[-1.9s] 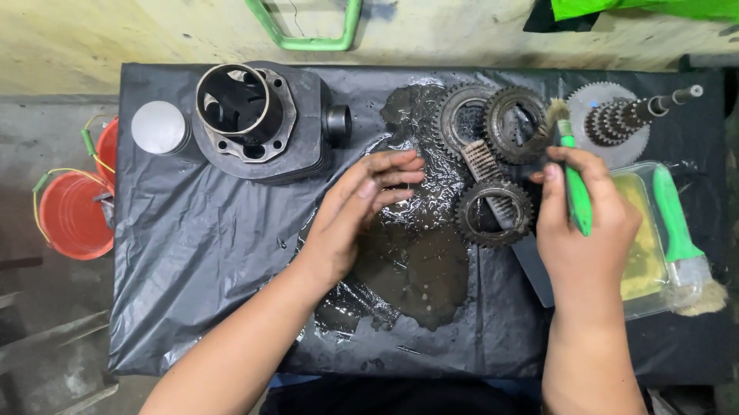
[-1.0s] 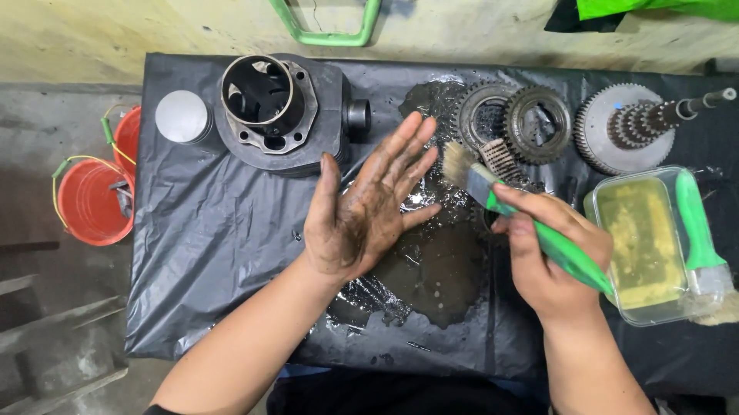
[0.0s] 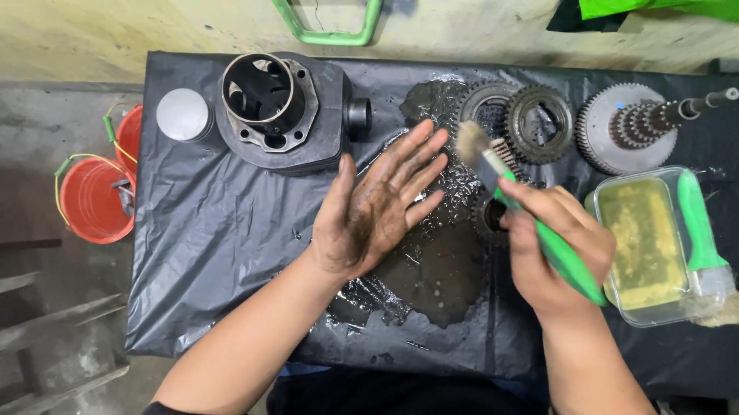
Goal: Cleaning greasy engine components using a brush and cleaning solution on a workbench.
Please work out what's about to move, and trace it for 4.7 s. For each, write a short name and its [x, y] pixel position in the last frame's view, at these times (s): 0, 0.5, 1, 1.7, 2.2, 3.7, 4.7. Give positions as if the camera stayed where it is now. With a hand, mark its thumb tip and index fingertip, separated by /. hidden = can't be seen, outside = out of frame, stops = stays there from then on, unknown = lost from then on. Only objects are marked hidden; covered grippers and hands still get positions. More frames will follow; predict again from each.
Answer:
green-handled paintbrush: [525, 210] [507, 241] [482, 252] [518, 212] [511, 259] [479, 205] [478, 116]
left hand: [347, 157]/[427, 127] [347, 157]/[423, 133] [367, 153]/[436, 150] [401, 177]/[436, 159] [381, 167]/[368, 214] [393, 193]/[408, 184] [405, 203]/[419, 196]
right hand: [519, 216]/[507, 185] [507, 242]/[492, 234] [482, 274]/[466, 238] [511, 205]/[503, 189] [496, 272]/[498, 252] [472, 212]/[462, 207] [473, 125]/[467, 115]

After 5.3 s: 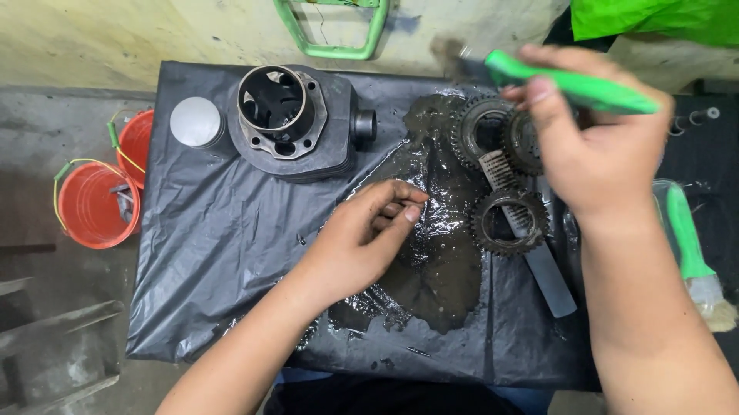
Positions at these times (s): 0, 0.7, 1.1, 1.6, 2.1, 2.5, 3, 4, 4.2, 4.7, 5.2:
green-handled paintbrush: [537, 78] [523, 78] [479, 124] [498, 66] [531, 44] [530, 79] [503, 122] [627, 164] [618, 164] [566, 167] [566, 168]
small dark ring gear: [509, 221] [509, 221] [509, 221] [509, 221] [509, 221] [509, 221] [490, 220] [442, 217] [382, 195] [376, 187] [396, 194]
left hand: [413, 214]/[426, 206] [417, 210]/[429, 204] [407, 205]/[421, 197] [412, 211]/[424, 202] [411, 212]/[424, 204] [426, 223]/[434, 214] [529, 277]/[530, 208] [465, 257]/[437, 170] [376, 201]/[374, 167] [343, 160]/[379, 178] [365, 156]/[421, 191]
right hand: [531, 75]/[529, 58] [524, 78]/[516, 65] [478, 121]/[469, 128] [496, 75]/[496, 56] [533, 45]/[528, 29] [533, 75]/[523, 68] [511, 120]/[497, 112] [649, 164]/[626, 145] [647, 172]/[627, 147] [594, 169]/[570, 153] [604, 180]/[580, 158]

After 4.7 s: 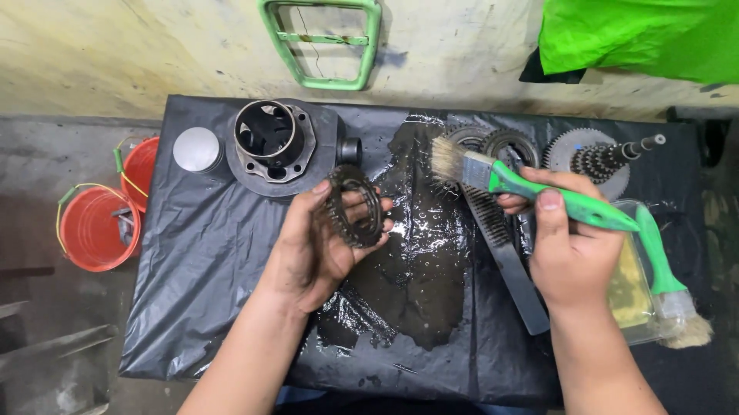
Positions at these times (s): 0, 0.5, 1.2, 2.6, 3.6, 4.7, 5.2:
green-handled paintbrush: [525, 189] [527, 190] [487, 206] [510, 190] [532, 200] [524, 199] [553, 180]
small dark ring gear: [356, 207] [377, 215] [393, 214] [390, 208] [399, 221] [388, 219] [387, 221]
left hand: [325, 184]/[359, 200] [349, 179]/[401, 212] [365, 182]/[412, 211] [418, 244]/[396, 164] [419, 254]/[406, 178] [416, 253]/[399, 187] [408, 255]/[400, 187]
right hand: [547, 191]/[529, 176] [558, 200]/[540, 181] [512, 227]/[499, 201] [528, 210]/[522, 184] [568, 212]/[554, 198] [558, 211]/[542, 196] [578, 207]/[574, 184]

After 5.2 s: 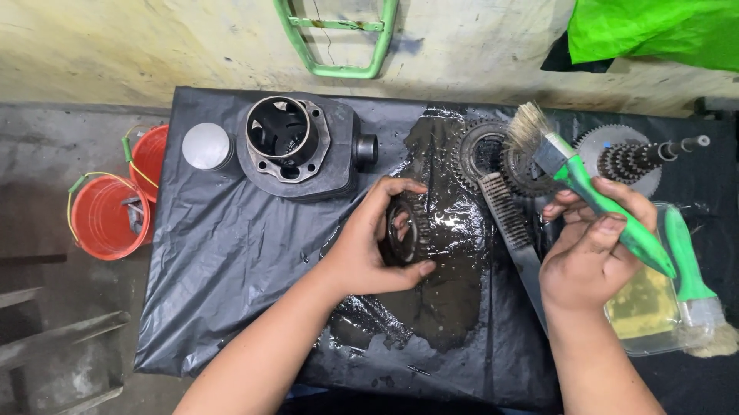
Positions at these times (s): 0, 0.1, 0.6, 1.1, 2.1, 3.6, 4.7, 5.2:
green-handled paintbrush: [587, 187] [586, 186] [560, 197] [560, 204] [468, 262] [486, 257] [492, 260] [479, 272]
small dark ring gear: [406, 228] [404, 227] [382, 216] [386, 219] [402, 223] [394, 220] stops
left hand: [427, 263]/[421, 191] [422, 260]/[410, 187] [367, 206]/[419, 186] [363, 192]/[427, 199] [368, 195]/[435, 197] [360, 191]/[424, 187] [354, 183]/[423, 179] [353, 184]/[425, 180]
right hand: [615, 218]/[609, 191] [615, 217]/[611, 192] [598, 220]/[579, 197] [602, 221]/[588, 202] [473, 296]/[469, 268] [494, 283]/[481, 257] [493, 282]/[483, 266] [480, 288]/[469, 279]

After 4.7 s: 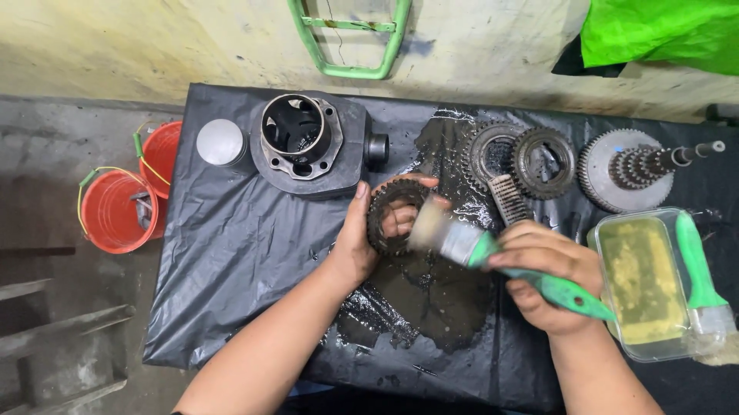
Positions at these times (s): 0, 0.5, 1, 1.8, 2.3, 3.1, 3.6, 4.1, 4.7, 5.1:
green-handled paintbrush: [503, 261] [490, 272] [479, 275] [476, 257] [466, 271] [476, 255] [505, 228] [516, 230] [521, 234] [525, 232]
left hand: [366, 182]/[434, 179] [365, 182]/[436, 180] [370, 185]/[436, 192] [380, 192]/[444, 193] [380, 190]/[444, 193] [384, 195]/[446, 198] [380, 191]/[425, 189] [377, 187]/[430, 192] stops
right hand: [504, 282]/[493, 267] [491, 288]/[480, 278] [487, 300]/[471, 281] [478, 288]/[469, 270] [471, 295]/[463, 278] [478, 276]/[472, 261] [513, 242]/[504, 230] [526, 246]/[515, 234] [519, 241]/[515, 237] [522, 246]/[523, 238]

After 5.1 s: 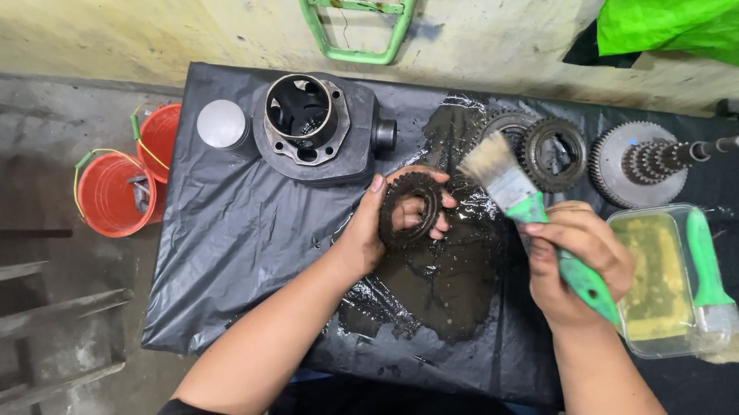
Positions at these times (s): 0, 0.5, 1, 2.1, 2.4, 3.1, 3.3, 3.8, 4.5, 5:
green-handled paintbrush: [538, 225] [531, 237] [512, 257] [510, 259] [516, 256] [534, 230] [517, 236] [527, 220] [521, 234] [533, 251]
right hand: [535, 239]/[536, 231] [545, 253]/[527, 240] [510, 266]/[501, 261] [507, 266]/[498, 265] [518, 269]/[503, 263] [546, 241]/[530, 234] [520, 248]/[511, 241] [526, 227]/[521, 227] [521, 242]/[513, 240] [533, 269]/[522, 254]

